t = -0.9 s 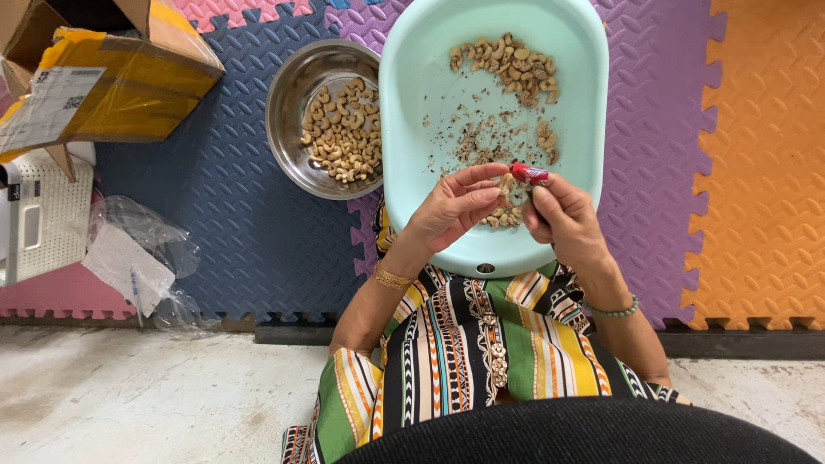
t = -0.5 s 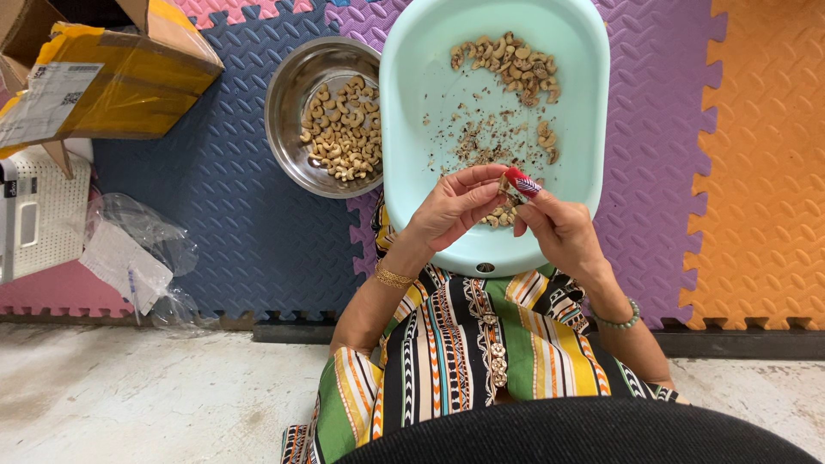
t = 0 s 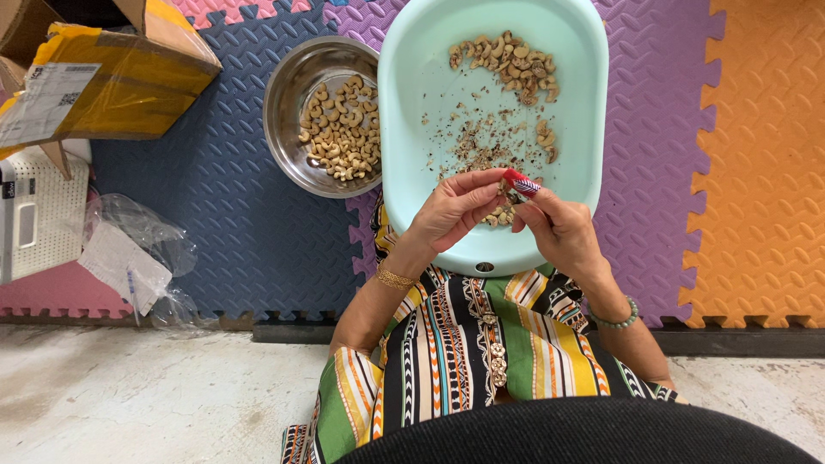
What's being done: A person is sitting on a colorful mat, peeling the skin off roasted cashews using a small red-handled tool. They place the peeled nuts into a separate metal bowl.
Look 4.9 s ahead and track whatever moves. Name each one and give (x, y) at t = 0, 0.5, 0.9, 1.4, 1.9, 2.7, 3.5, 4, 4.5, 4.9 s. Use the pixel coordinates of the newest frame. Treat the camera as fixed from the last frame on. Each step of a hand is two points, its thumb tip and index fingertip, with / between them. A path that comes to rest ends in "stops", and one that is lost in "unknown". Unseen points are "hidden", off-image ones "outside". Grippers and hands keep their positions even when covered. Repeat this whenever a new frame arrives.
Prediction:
right hand: (523, 212)/(513, 202) (522, 208)/(511, 206) (522, 211)/(513, 193) (522, 204)/(513, 204) (527, 205)/(520, 181) (518, 213)/(510, 198) (518, 207)/(510, 185) (516, 206)/(508, 197) (521, 204)/(512, 182) (519, 205)/(512, 194)

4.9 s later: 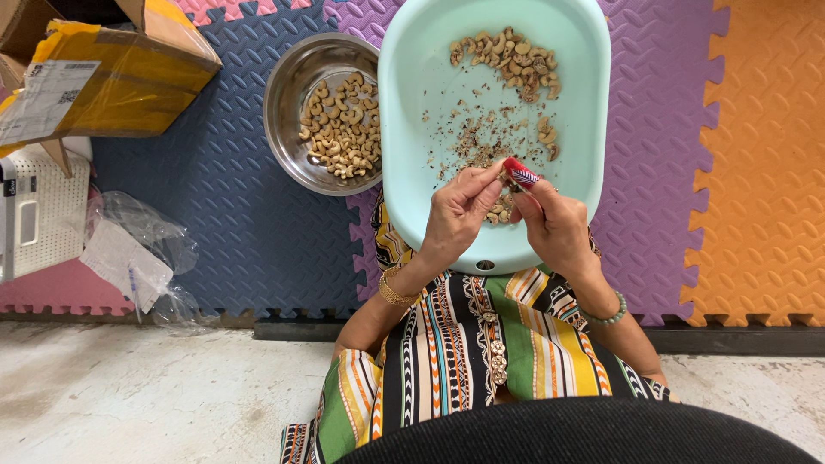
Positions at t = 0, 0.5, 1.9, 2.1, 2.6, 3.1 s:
cashew nut: (503, 173) (503, 172) (492, 174) (486, 174) (490, 182) (491, 183)
left hand: (498, 190)/(502, 163) (497, 189)/(502, 163) (484, 180)/(496, 163) (476, 181)/(481, 166) (484, 181)/(491, 168) (483, 184)/(490, 170)

